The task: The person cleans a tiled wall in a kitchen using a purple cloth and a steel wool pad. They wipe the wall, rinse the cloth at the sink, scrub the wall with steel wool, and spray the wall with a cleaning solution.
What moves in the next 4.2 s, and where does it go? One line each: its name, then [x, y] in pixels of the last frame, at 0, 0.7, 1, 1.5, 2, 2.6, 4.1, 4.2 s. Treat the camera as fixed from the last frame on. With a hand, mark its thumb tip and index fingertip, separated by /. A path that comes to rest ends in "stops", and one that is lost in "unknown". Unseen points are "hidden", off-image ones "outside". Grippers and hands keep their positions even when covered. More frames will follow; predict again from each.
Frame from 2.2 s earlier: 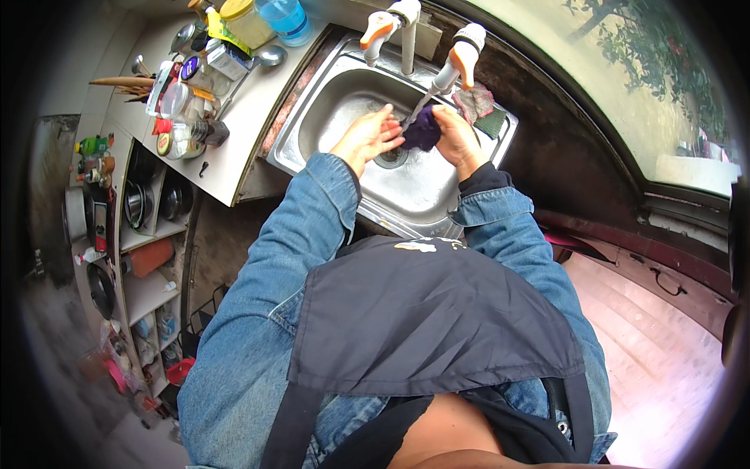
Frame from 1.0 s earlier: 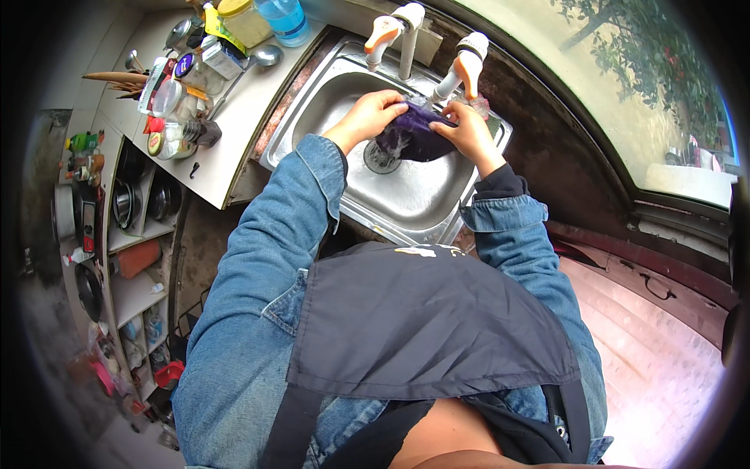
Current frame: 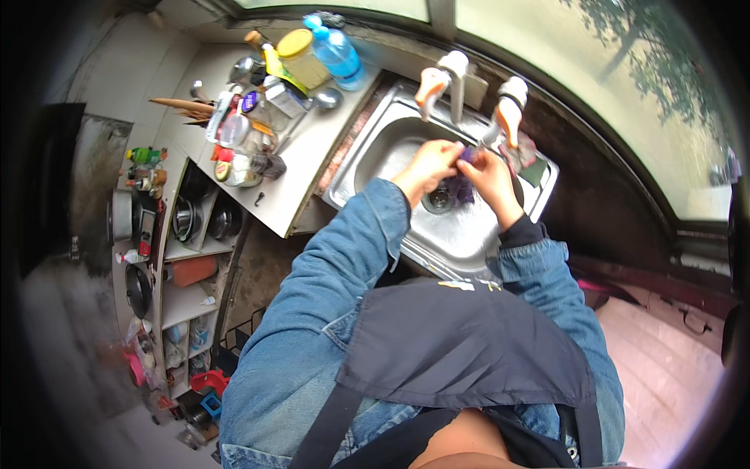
purple cloth: [462, 174] [468, 163] [472, 163] [463, 162] [483, 176] [443, 171] [463, 168] [465, 168]
left hand: [462, 148]/[464, 153] [443, 141]/[445, 145] [417, 129]/[417, 134] [385, 125]/[385, 126] [472, 189]/[475, 164] [474, 181]/[461, 165] [459, 145]/[473, 139] [459, 145]/[472, 141]
right hand: [458, 164]/[472, 166] [508, 151]/[501, 151] [539, 144]/[530, 142] [554, 148]/[546, 148] [499, 144]/[495, 145] [477, 161]/[458, 174] [470, 161]/[447, 172] [470, 160]/[448, 171]

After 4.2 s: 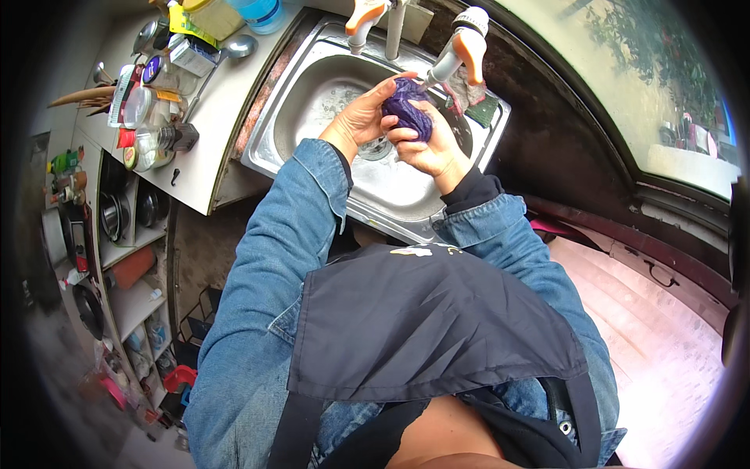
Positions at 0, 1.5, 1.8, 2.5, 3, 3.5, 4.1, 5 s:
purple cloth: [407, 109] [378, 90] [411, 48] [381, 137] [405, 133] [248, 216] [101, 223] [97, 101]
steel wool pad: hidden [389, 130] [415, 107] [422, 152] [426, 155] [407, 144] [110, 190] [84, 93]
left hand: [399, 83]/[414, 78] [424, 93]/[397, 74] [467, 66]/[443, 45] [377, 167]/[372, 158] [367, 195]/[365, 189] [212, 287]/[211, 281] [85, 282]/[87, 272] [55, 175]/[64, 166]
right hand: [414, 99]/[386, 113] [385, 118]/[383, 107] [409, 89]/[406, 78] [423, 149]/[419, 136] [432, 164]/[427, 151] [407, 134]/[400, 132] [107, 185]/[107, 187] [82, 87]/[84, 90]

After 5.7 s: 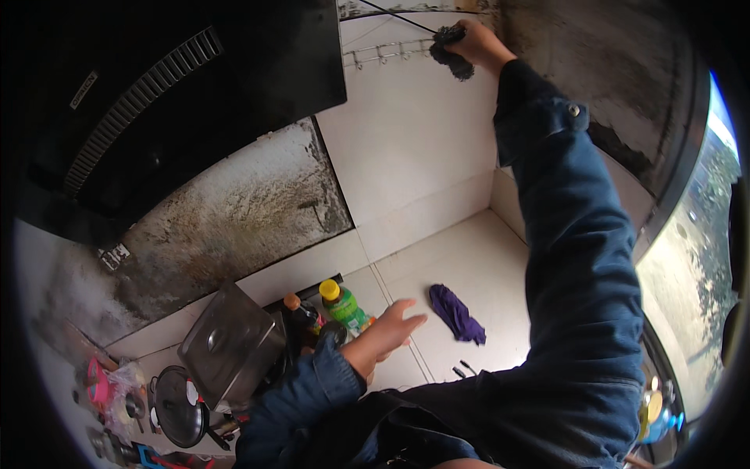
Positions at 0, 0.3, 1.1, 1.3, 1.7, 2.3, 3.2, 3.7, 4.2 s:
steel wool pad: [450, 52] [395, 27] [371, 38] [375, 44] [341, 49] [338, 50] [410, 31] [395, 48] [355, 50]
left hand: [423, 316]/[411, 302] [392, 305]/[381, 298] [397, 249]/[384, 233] [373, 177]/[366, 149] [348, 149]/[345, 110] [338, 137]/[341, 112] [346, 153]/[343, 111] [346, 152]/[342, 112] [340, 133]/[341, 114]
right hand: [438, 48]/[446, 35] [396, 33]/[401, 21] [384, 39]/[380, 35] [387, 38]/[384, 35] [356, 47]/[350, 41] [349, 53]/[347, 53] [407, 33]/[415, 25] [397, 56]/[401, 46] [376, 47]/[368, 37]

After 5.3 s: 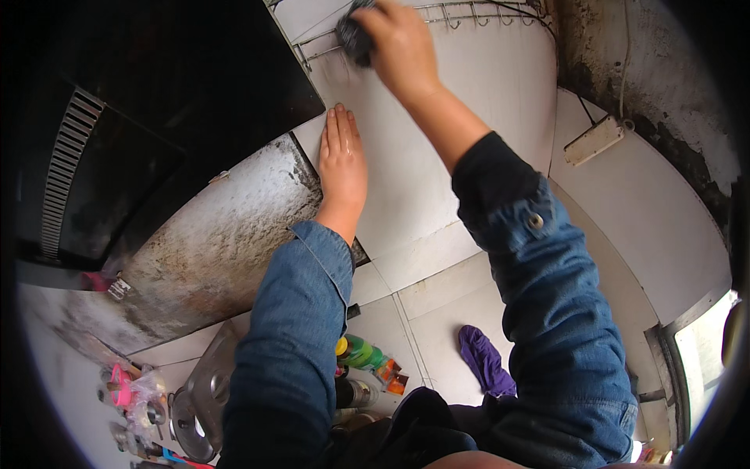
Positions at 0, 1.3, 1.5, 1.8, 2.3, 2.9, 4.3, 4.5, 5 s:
steel wool pad: [355, 35] [542, 65] [536, 37] outside outside [519, 14] [477, 25] [488, 9] outside
black power cord: [516, 9] [516, 9] outside outside outside outside outside outside outside
white power strip: [594, 141] [594, 141] [594, 141] [591, 139] [602, 128] [623, 148] [627, 172] [628, 171] [618, 158]
left hand: [351, 151]/[348, 112] [382, 117]/[383, 105] [422, 9]/[425, 6] outside outside outside outside outside outside
right hand: [387, 31]/[365, 9] [542, 66]/[557, 59] [540, 42]/[546, 26] [479, 5]/[480, 3] outside [521, 6]/[519, 3] [479, 40]/[476, 23] [497, 16]/[490, 5] outside

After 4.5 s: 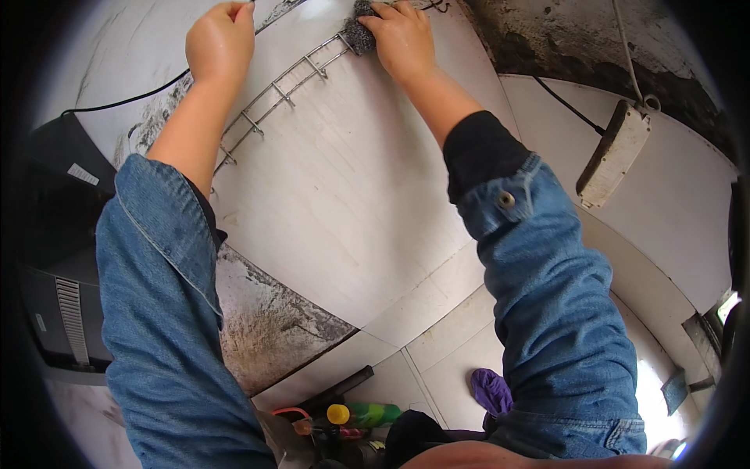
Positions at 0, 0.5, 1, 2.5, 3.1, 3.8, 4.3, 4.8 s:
steel wool pad: [361, 32] [322, 21] [416, 14] [410, 41] [445, 44] [467, 145] [474, 215] [518, 331]
black power cord: [176, 80] [167, 52] outside [287, 18] [271, 10] [257, 113] [271, 286] [271, 286]
white power strip: [614, 154] [596, 141] [607, 139] [601, 138] [604, 141] [616, 162] [624, 179] [624, 179]
left hand: [247, 12]/[241, 17] outside [252, 8]/[244, 12] [261, 34]/[260, 38] [265, 17]/[261, 20] [390, 298]/[385, 283] [393, 447]/[377, 430] outside
right hand: [374, 34]/[362, 26] [345, 22]/[324, 5] [434, 4]/outside [418, 39]/[422, 31] [453, 40]/[454, 34] [499, 98]/[503, 92] [469, 210]/[477, 210] [520, 329]/[524, 310]

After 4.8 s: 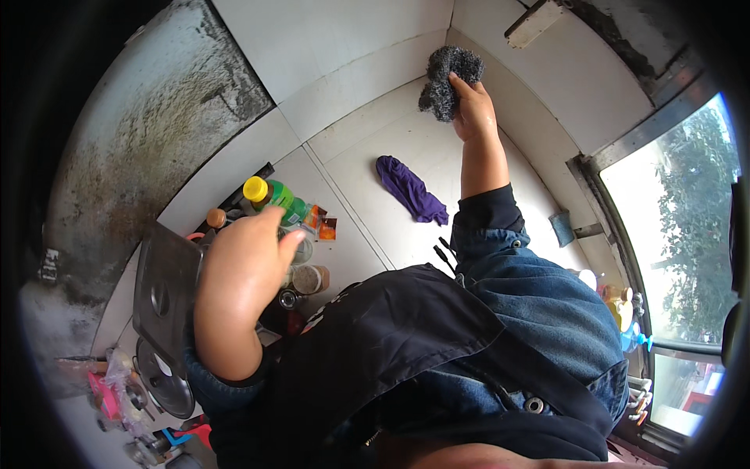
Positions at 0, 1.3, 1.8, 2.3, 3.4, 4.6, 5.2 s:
steel wool pad: [448, 80] [428, 247] [357, 245] [345, 207] outside outside outside
left hand: [291, 235]/[276, 215] [413, 306]/[385, 261] [310, 267]/[304, 249] [293, 191]/[297, 165] outside outside outside
right hand: [453, 73]/[451, 69] [494, 216]/[443, 212] [385, 225]/[379, 197] [347, 214]/[313, 156] outside outside outside

